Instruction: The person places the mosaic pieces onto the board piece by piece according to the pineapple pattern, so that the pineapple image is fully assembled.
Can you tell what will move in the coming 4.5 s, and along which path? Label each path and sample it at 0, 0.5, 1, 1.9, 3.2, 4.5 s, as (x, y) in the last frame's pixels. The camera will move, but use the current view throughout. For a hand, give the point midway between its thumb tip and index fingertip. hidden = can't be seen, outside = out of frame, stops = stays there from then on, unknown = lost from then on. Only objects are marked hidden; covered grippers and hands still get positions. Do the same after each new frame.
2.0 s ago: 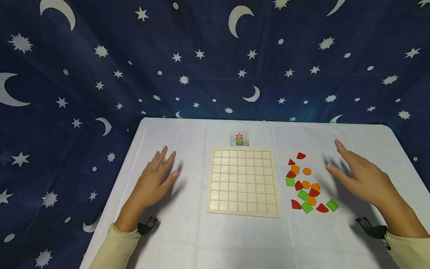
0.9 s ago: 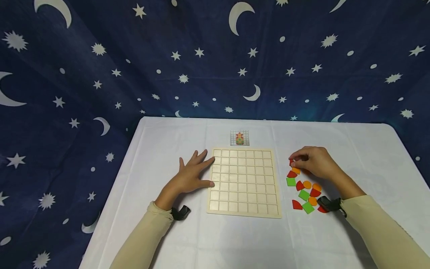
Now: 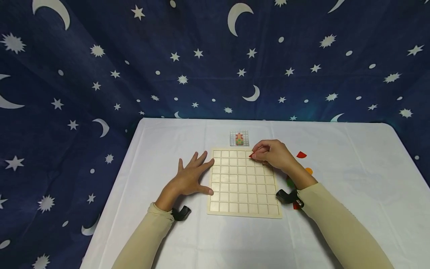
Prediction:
small red triangle tile: (251, 156) (242, 161) stops
orange square tile: (295, 170) (295, 170) (295, 170) hidden (282, 166) (242, 170)
right hand: (254, 155) (244, 160) (242, 162) (258, 153) (283, 167) (244, 169)

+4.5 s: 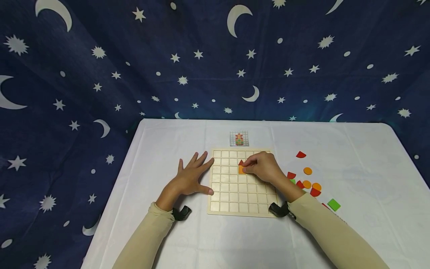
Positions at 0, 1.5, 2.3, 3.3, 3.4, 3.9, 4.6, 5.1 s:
red quarter-circle tile: (301, 155) (299, 155) (299, 155) (254, 167) (253, 168) stops
right hand: (244, 169) (302, 152) (306, 156) (257, 165) (256, 166) (252, 169) (254, 170) (263, 164)

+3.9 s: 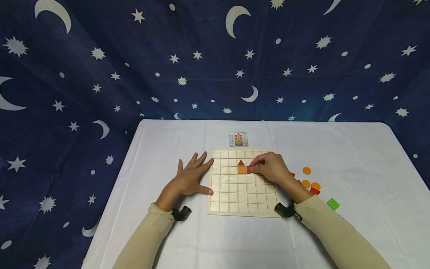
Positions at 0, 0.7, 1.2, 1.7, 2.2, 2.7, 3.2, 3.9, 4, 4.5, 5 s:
red quarter-circle tile: (292, 175) hidden hidden hidden (290, 175) (268, 165) (243, 164) (233, 168) stops
right hand: (252, 169) (254, 170) (262, 164) (287, 172) (291, 176) (268, 169) (244, 165) (233, 167) stops

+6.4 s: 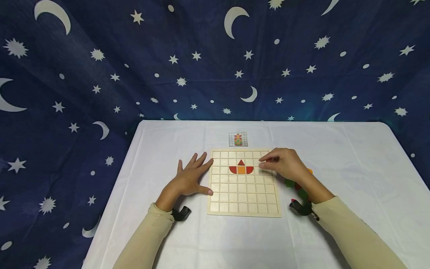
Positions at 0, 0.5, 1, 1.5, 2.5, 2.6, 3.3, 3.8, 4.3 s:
orange circle tile: (310, 171) (310, 171) (309, 171) (308, 171) (250, 174) (247, 174) (242, 178) stops
right hand: (262, 165) (298, 176) (310, 172) (307, 173) (251, 174) (248, 174) (244, 179) stops

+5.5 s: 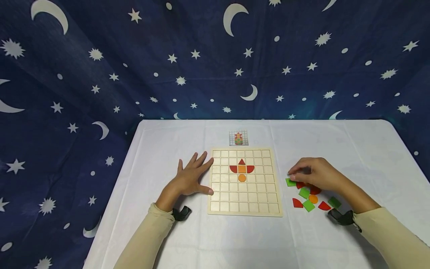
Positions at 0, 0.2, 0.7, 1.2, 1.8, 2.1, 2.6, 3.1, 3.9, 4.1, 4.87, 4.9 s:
red quarter-circle tile: (300, 185) (299, 184) (301, 184) (284, 172) (253, 173) (250, 177) stops
right hand: (291, 178) (298, 183) (303, 186) (282, 176) (255, 173) (252, 177) (252, 178) (254, 180) (269, 170) (282, 169) (316, 195) (317, 195)

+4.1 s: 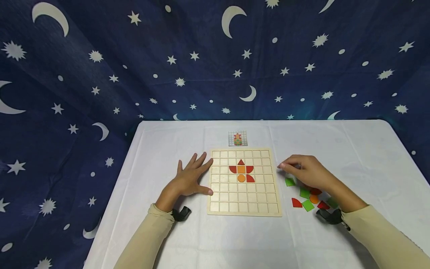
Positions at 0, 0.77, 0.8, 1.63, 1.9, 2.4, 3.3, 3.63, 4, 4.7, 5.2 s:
red quarter-circle tile: (316, 192) (314, 191) (313, 191) (307, 183) (304, 180) (299, 173) (244, 174) (235, 177) stops
orange circle tile: (308, 185) (308, 185) (308, 185) (302, 177) (299, 174) stops
right hand: (281, 169) (314, 194) (315, 195) (310, 187) (308, 183) (298, 178) (247, 174) (238, 177) stops

